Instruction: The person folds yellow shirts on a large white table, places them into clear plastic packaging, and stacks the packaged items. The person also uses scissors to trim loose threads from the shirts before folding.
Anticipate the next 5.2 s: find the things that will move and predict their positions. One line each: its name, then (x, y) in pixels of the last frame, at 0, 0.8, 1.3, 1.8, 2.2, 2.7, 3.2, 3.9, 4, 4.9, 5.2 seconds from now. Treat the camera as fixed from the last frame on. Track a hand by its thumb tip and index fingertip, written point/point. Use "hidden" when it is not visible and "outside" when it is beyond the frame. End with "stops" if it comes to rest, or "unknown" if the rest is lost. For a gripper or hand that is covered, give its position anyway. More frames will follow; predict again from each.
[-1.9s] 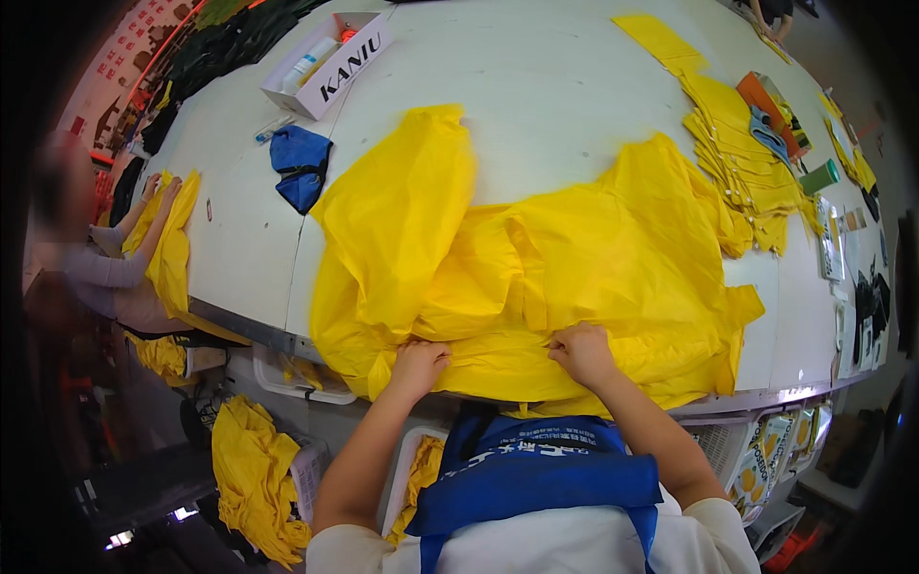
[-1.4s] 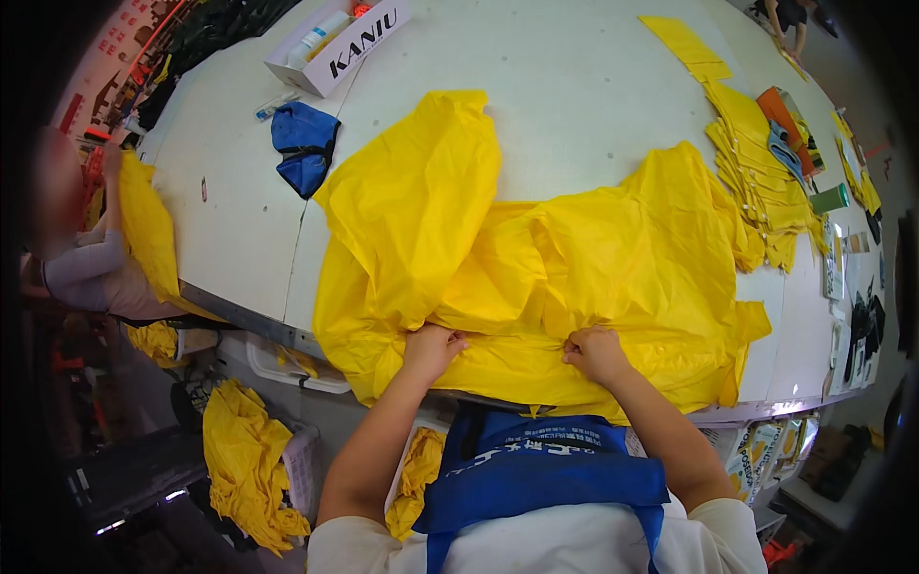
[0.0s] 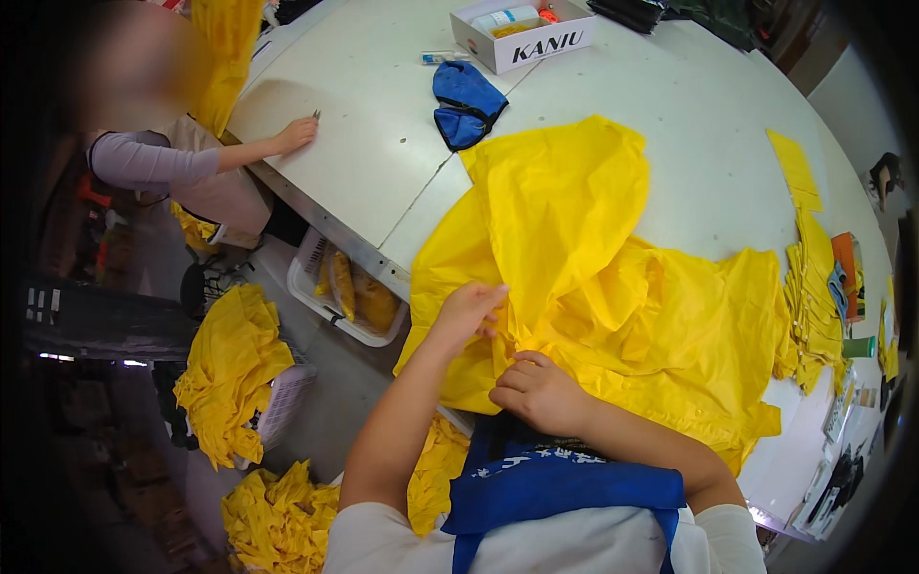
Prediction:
yellow long-sleeved shirt: (589, 301) (588, 303) (584, 305) (608, 306) (624, 314) (668, 330) (683, 325) (671, 320) (667, 318) (662, 328) (657, 330)
small thread snips: hidden hidden hidden hidden hidden hidden hidden (684, 393) (683, 392) (682, 408) (738, 389)
left hand: (501, 291)/(499, 294) (556, 344)/(541, 340) (547, 339)/(532, 336) (445, 297)/(436, 268) (617, 396)/(620, 395) (611, 356)/(618, 345) (640, 365)/(643, 346) (650, 380)/(658, 359) (650, 383)/(660, 361) (655, 402)/(662, 388) (643, 410)/(654, 388)
right hand: (509, 406)/(500, 397) (560, 342)/(570, 336) (558, 341)/(565, 335) (648, 340)/(658, 332) (668, 337)/(666, 334) (765, 387)/(766, 380) (741, 454)/(745, 444) (680, 412)/(696, 386) (678, 413)/(694, 390) (671, 419)/(687, 407) (718, 395)/(722, 393)

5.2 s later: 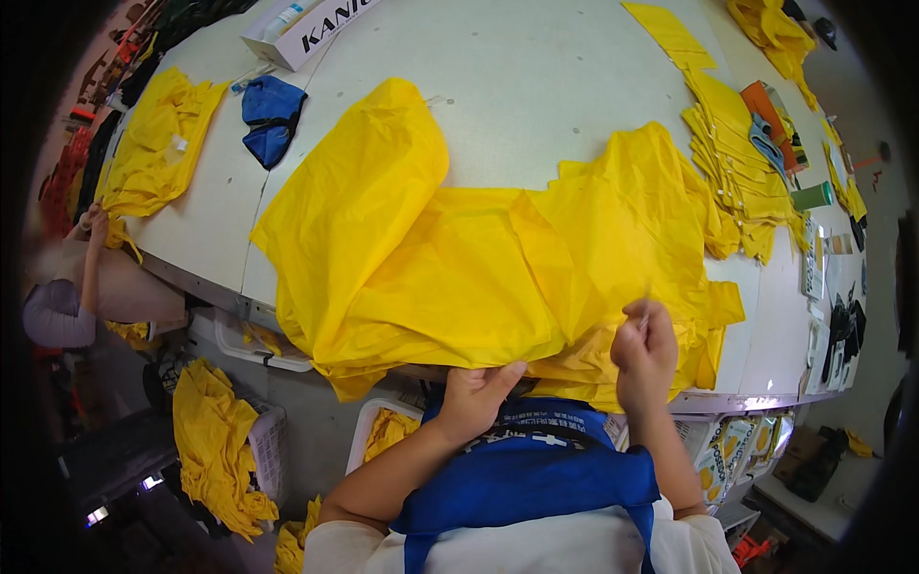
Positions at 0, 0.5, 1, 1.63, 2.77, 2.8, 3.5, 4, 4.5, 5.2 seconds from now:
yellow long-sleeved shirt: (500, 273) (495, 290) (492, 295) (490, 288) (494, 291) (499, 289) (495, 251) (496, 240) (509, 246) (503, 253)
small thread snips: (645, 309) (586, 254) (600, 272) (632, 267) hidden hidden hidden (639, 324) (625, 355) (576, 385)
left hand: (518, 371)/(524, 341) (493, 410)/(493, 386) (481, 437)/(472, 424) (530, 352)/(542, 323) (511, 268)/(528, 254) (507, 233)/(526, 218) (476, 341)/(479, 333) (380, 278)/(350, 230) (454, 363)/(473, 320) (520, 356)/(505, 314)
right hand: (618, 324)/(624, 319) (558, 277)/(572, 272) (571, 305)/(575, 283) (596, 286)/(596, 266) (624, 311)/(616, 300) (629, 337)/(618, 334) (533, 372)/(519, 359) (591, 334)/(597, 321) (575, 365)/(578, 348) (544, 352)/(549, 341)

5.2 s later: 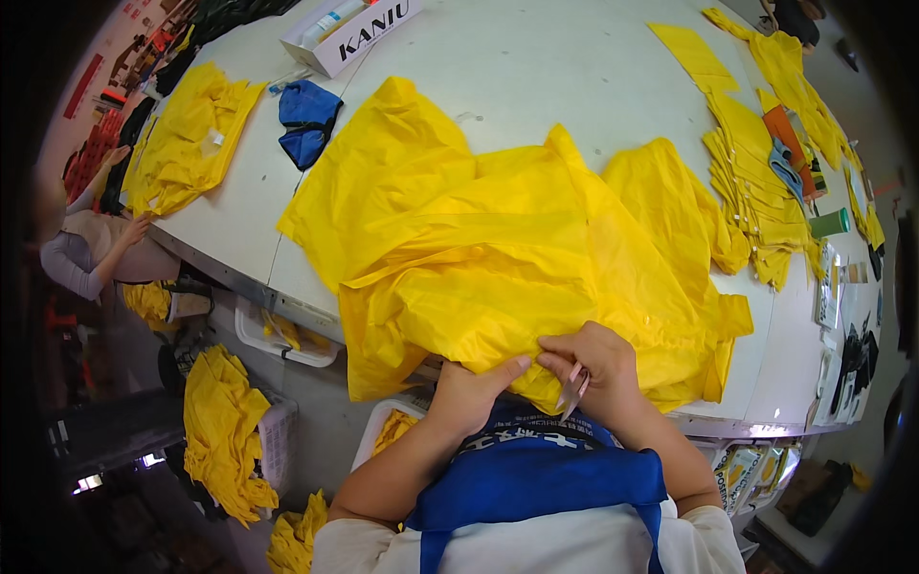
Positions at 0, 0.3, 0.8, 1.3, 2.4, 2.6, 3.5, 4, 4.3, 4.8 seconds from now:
small thread snips: (574, 392) (637, 349) (603, 335) (588, 329) (562, 404) (561, 405) (587, 333) (619, 425) (654, 371) (707, 254)
left hand: (524, 361)/(514, 322) (520, 350)/(506, 300) (520, 344)/(511, 299) (519, 344)/(513, 300) (520, 336)/(515, 300) (522, 334)/(518, 300) (523, 331)/(523, 298) (517, 342)/(529, 299) (527, 331)/(508, 336) (572, 292)/(577, 263)
right hand: (547, 359)/(552, 348) (584, 357)/(587, 339) (603, 344)/(598, 302) (601, 337)/(582, 292) (561, 391)/(548, 370) (560, 383)/(550, 366) (597, 339)/(590, 313) (571, 420)/(602, 396) (589, 333)/(593, 331) (669, 268)/(663, 274)

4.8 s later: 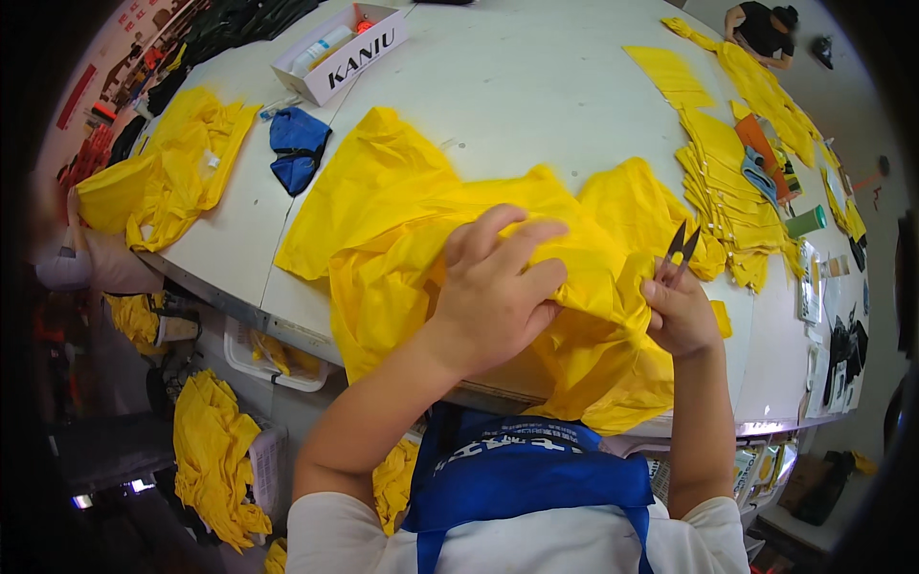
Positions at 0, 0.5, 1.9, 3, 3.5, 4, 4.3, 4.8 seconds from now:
yellow long-sleeved shirt: (510, 273) (522, 275) (514, 294) (526, 297) (479, 285) (464, 243) (470, 257) (479, 262)
small thread snips: (675, 257) (590, 350) (583, 434) (726, 333) stops
left hand: (553, 301)/(557, 273) (553, 265)/(560, 271) (542, 366)/(555, 357) (374, 376)/(325, 355) (286, 369)/(293, 351) (232, 166)/(198, 146) (304, 255)/(313, 248) (374, 229)/(407, 218)
right hand: (643, 273)/(637, 280) (585, 340)/(590, 331) (585, 399)/(570, 372) (726, 327)/(739, 326) (649, 371)/(651, 352) (711, 317)/(705, 316) (631, 393)/(611, 388) (705, 389)/(700, 378)

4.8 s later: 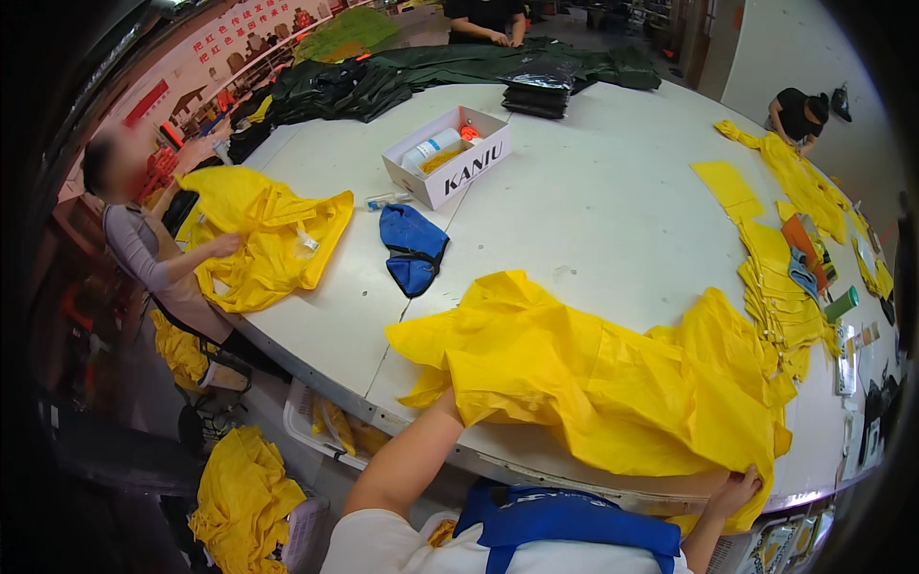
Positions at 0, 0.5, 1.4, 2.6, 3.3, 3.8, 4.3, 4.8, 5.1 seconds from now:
yellow long-sleeved shirt: (596, 380) (574, 403) (703, 207) (673, 309) (669, 357) (729, 360) (693, 360) (673, 358) (690, 355)
left hand: (522, 352)/(550, 345) (334, 294)/(340, 268) (342, 7)/(336, 6) (334, 305)/(335, 302) (691, 474)/(711, 444) (697, 478)/(690, 466) (695, 500)/(691, 483) (547, 456)/(533, 455) (640, 438)/(635, 423)
right hand: (760, 467)/(756, 459) (837, 426)/(837, 421) (894, 223)/(893, 224) (830, 450)/(838, 438) (762, 506)/(763, 511) (757, 438)/(767, 400) (790, 402)/(789, 401) (724, 457)/(728, 440) (699, 450)/(688, 447)

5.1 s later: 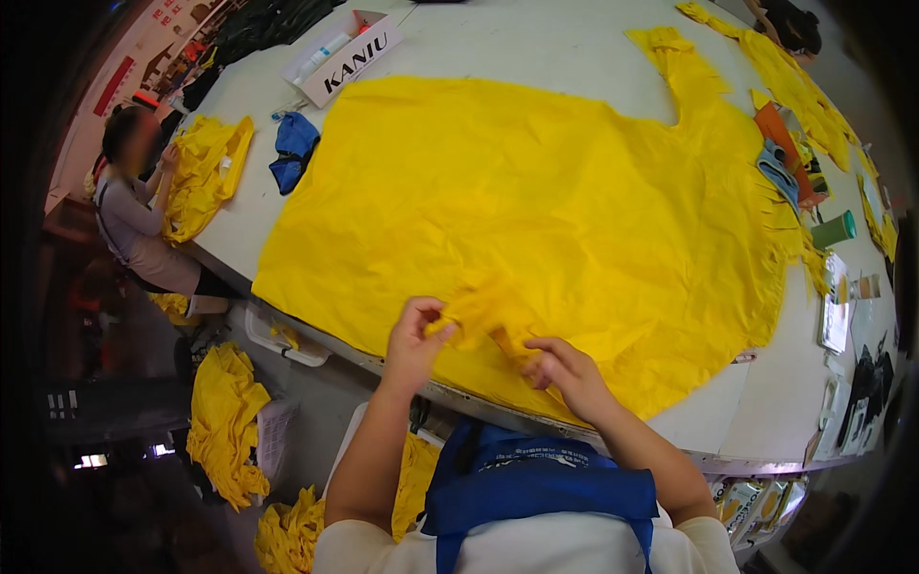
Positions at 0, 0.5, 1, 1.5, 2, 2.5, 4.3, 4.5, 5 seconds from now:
yellow long-sleeved shirt: (531, 230) (509, 232) (547, 245) (621, 264) (614, 257) (583, 252) (588, 253) (593, 243) (596, 247)
small thread snips: (745, 357) (745, 357) (745, 357) (740, 357) (744, 372) (670, 428) (745, 375) (744, 402) (776, 433)
left hand: (453, 328)/(444, 307) (490, 359)/(502, 354) (560, 400)/(569, 377) (577, 372)/(583, 367) (615, 395)/(627, 384) (596, 399)/(607, 392) (594, 400)/(606, 383) (590, 401)/(603, 385) (573, 436)/(597, 436)
right hand: (538, 364)/(533, 355) (580, 354)/(563, 327) (649, 382)/(622, 357) (744, 362)/(750, 346) (724, 384)/(731, 366) (627, 416)/(635, 409) (731, 378)/(732, 370) (736, 398)/(745, 398) (588, 384)/(607, 360)

